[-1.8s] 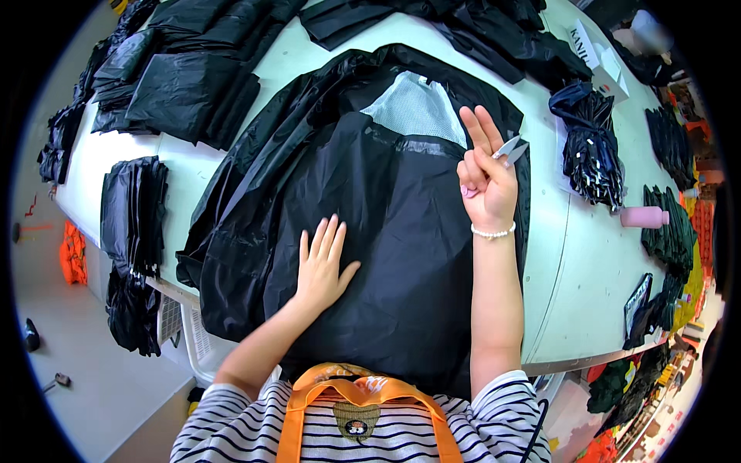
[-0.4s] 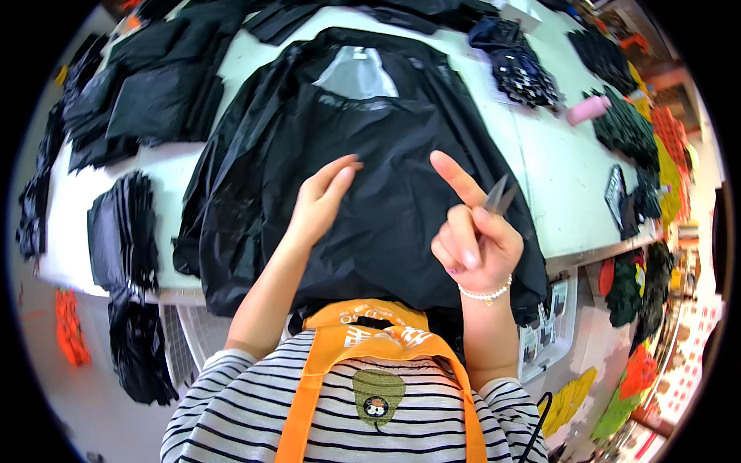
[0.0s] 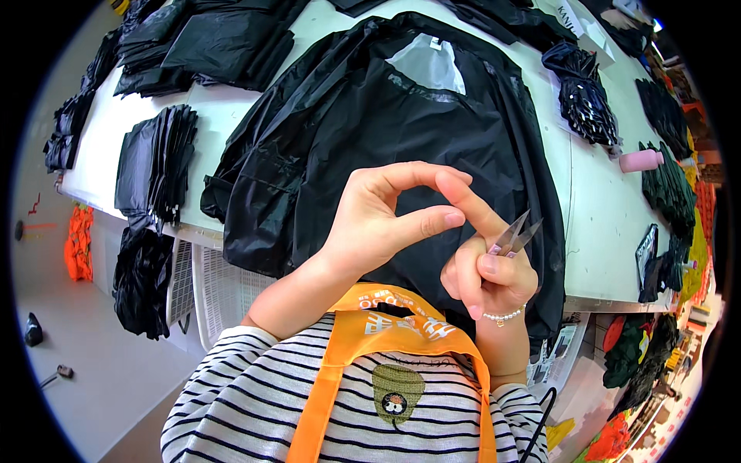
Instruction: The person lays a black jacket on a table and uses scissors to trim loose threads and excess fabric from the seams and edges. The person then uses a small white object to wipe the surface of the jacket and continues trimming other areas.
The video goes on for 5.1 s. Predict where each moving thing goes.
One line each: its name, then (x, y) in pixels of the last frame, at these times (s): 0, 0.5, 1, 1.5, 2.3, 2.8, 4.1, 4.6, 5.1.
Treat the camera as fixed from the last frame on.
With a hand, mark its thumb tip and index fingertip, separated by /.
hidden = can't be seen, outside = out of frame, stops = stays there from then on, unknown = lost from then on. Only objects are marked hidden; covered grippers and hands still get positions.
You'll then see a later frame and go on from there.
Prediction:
black jacket: (399, 145) (399, 145) (399, 145) (399, 145) (390, 158) (379, 140) (380, 164) (398, 170) (408, 171)
pink thread snips: (507, 243) (499, 249) (489, 253) (474, 261) (498, 184) (520, 176) (429, 216) (438, 225) (417, 244)
left hand: (456, 224)/(458, 182) (444, 224)/(444, 200) (388, 176)/(430, 208) (353, 157)/(414, 193) (321, 216)/(297, 196) (291, 243)/(268, 222) (354, 244)/(362, 248) (366, 249)/(371, 245) (383, 248)/(383, 240)
right hand: (486, 260)/(438, 180) (472, 272)/(423, 193) (471, 276)/(412, 205) (458, 282)/(407, 210) (480, 191)/(486, 173) (503, 167)/(493, 170) (411, 225)/(382, 210) (412, 234)/(392, 214) (405, 250)/(414, 231)

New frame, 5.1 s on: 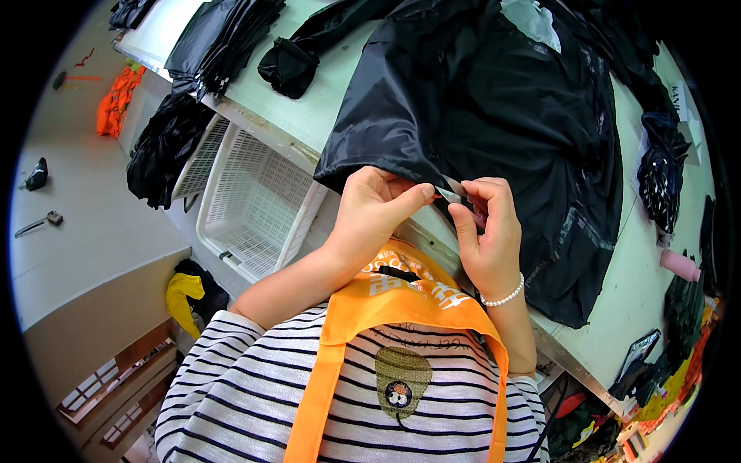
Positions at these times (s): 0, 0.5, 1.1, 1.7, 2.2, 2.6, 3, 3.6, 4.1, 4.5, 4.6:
black jacket: (492, 122) (482, 110) (435, 60) (433, 50) (435, 58) (437, 59) (449, 63) (471, 78) (483, 84) (488, 90) (488, 92)
pink thread snips: (465, 203) (502, 165) (370, 77) (359, 53) (365, 68) (333, 48) (320, 56) (339, 65) (342, 61) (345, 52) (346, 48)
left hand: (429, 188)/(431, 181) (443, 254)/(440, 240) (282, 54)/(283, 49) (294, 48)/(305, 49) (282, 58)/(288, 61) (283, 66)/(301, 52) (286, 59)/(296, 61) (295, 67)/(308, 62) (314, 70)/(323, 66) (312, 67)/(322, 59) (312, 63)/(323, 55)
right hand: (451, 203)/(469, 189) (481, 169)/(451, 129) (349, 69)/(338, 80) (332, 49)/(340, 47) (344, 67)/(350, 66) (307, 56)/(314, 56) (307, 57)/(312, 45) (325, 65)/(333, 50) (329, 57)/(336, 47) (327, 52)/(332, 54) (328, 48)/(333, 52)

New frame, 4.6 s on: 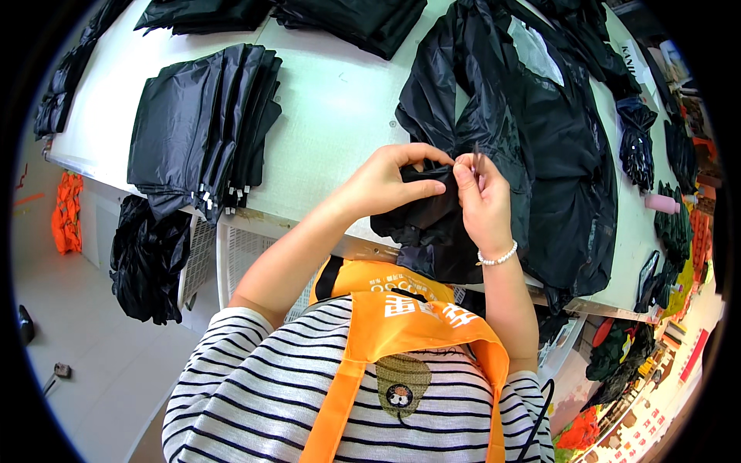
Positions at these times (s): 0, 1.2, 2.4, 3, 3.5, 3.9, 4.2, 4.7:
black jacket: (524, 145) (523, 149) (509, 154) (509, 154) (509, 154) (509, 154) (508, 177) (518, 189)
pink thread snips: (477, 171) (471, 183) (514, 256) (550, 284) (606, 300) (612, 279) (599, 285) (605, 293)
left hand: (436, 186)/(438, 171) (443, 175)/(439, 171) (460, 222)/(462, 202) (455, 193)/(512, 228) (563, 259)/(561, 270) (515, 273)/(524, 243) (499, 271)/(506, 242) (478, 277)/(484, 266)
right hand: (454, 168)/(455, 170) (458, 181)/(475, 178) (495, 274)/(449, 188) (540, 304)/(510, 238) (599, 304)/(595, 274) (608, 271)/(612, 271) (597, 276)/(589, 284) (602, 283)/(602, 288)

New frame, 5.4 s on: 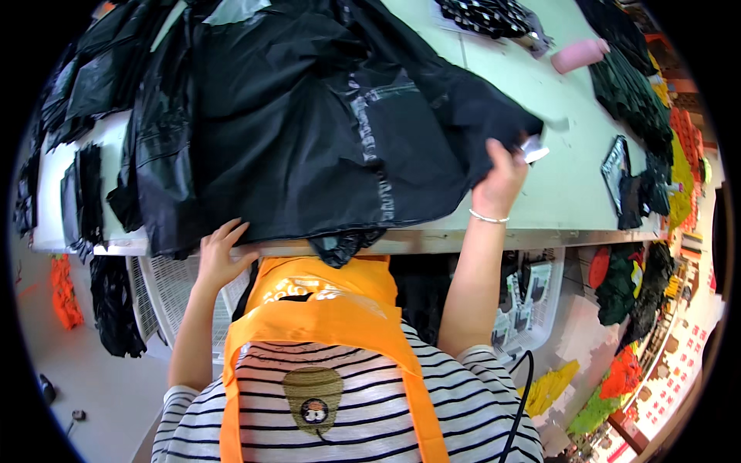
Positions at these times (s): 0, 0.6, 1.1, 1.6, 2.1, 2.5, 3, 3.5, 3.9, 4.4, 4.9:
black jacket: (295, 122) (244, 144) (252, 143) (268, 139) stops
pink thread snips: (528, 153) (392, 216) (402, 175) (495, 174) (489, 198) (493, 186) (478, 189) (444, 219) stops
left hand: (243, 248)/(243, 222) (230, 189)/(239, 195) (220, 182)/(228, 187) (258, 182)/(238, 151) (321, 182)/(319, 148) (311, 204)/(310, 172) (280, 308)/(284, 301) (301, 290)/(308, 274) (291, 334)/(298, 313) (274, 331)/(280, 327) (259, 351)/(265, 339)
right hand: (496, 140)/(505, 123) (363, 225)/(356, 216) (392, 174)/(394, 180) (462, 170)/(464, 138) (467, 188)/(480, 178) (480, 185)/(512, 179) (475, 190)/(513, 176) (290, 288)/(287, 250) (284, 331)/(286, 286) (278, 319)/(270, 279) (280, 306)/(273, 270)

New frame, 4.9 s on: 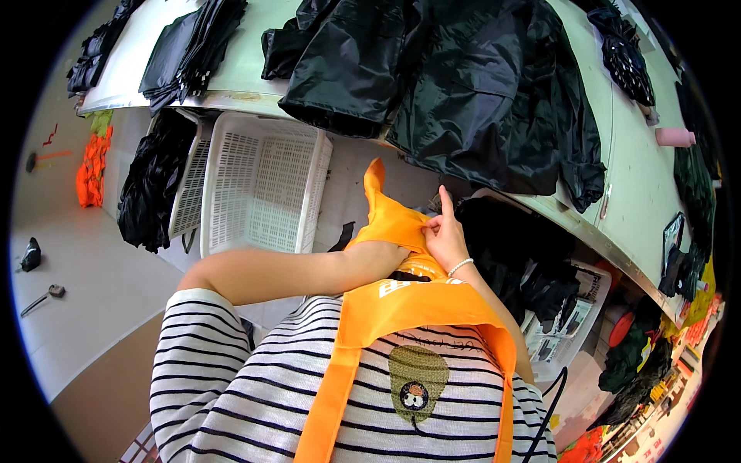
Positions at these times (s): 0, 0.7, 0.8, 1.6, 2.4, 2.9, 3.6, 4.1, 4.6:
blue-green pocket tissue pack: hidden (410, 178) (412, 177) (417, 189) (413, 161) (410, 167) (420, 180) (402, 182) (395, 217)
folded white tissue: hidden hidden hidden hidden hidden (410, 185) (424, 198) (411, 217) (509, 222)
left hand: (391, 268)/(398, 257) (383, 157)/(387, 124) (388, 157)/(390, 123) (422, 169)/(396, 117) (415, 133)/(409, 109) (415, 137)/(413, 119) (424, 162)/(431, 151) (404, 162)/(411, 143) (398, 226)/(399, 206)
right hand: (426, 229)/(441, 188) (455, 189)/(503, 127) (452, 190)/(501, 122) (439, 190)/(476, 126) (430, 191)/(461, 132) (430, 185)/(449, 130) (447, 199)/(458, 165) (429, 237)/(425, 217) (528, 209)/(512, 213)

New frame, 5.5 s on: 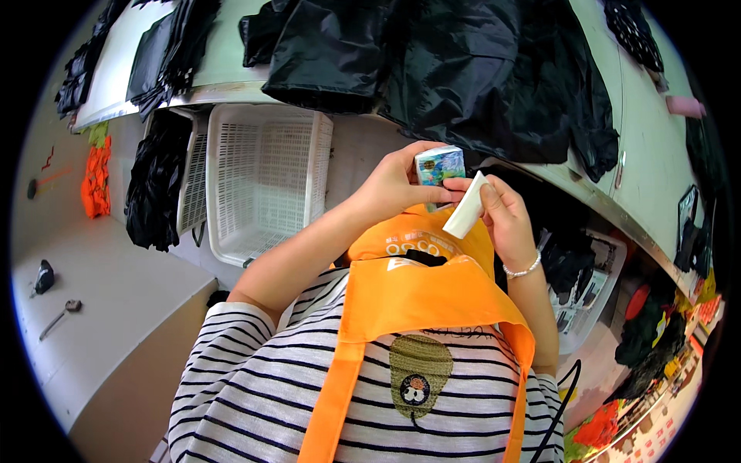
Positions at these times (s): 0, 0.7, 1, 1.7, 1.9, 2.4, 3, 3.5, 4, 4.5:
pink thread snips: (619, 171) (619, 171) (619, 171) (619, 171) (619, 171) (619, 171) (619, 171) (619, 171) (612, 167) (625, 130)
folded white tissue: (465, 206) (564, 230) (557, 212) (510, 202) (413, 201) hidden hidden hidden hidden hidden
left hand: (446, 194)/(449, 154) (432, 260)/(439, 255) (460, 264)/(458, 251) (451, 248)/(452, 238) (399, 234)/(395, 230) (396, 199)/(394, 200) (401, 186)/(399, 188) (481, 117)/(480, 114) (564, 137)/(561, 124) (596, 108)/(594, 109)
right hand: (487, 182)/(462, 187) (585, 226)/(571, 226) (578, 206)/(563, 215) (520, 192)/(523, 203) (419, 207)/(424, 206) (408, 212)/(408, 214) (412, 198)/(416, 198) (517, 162)/(508, 159) (608, 168)/(613, 170) (611, 122)/(613, 113)

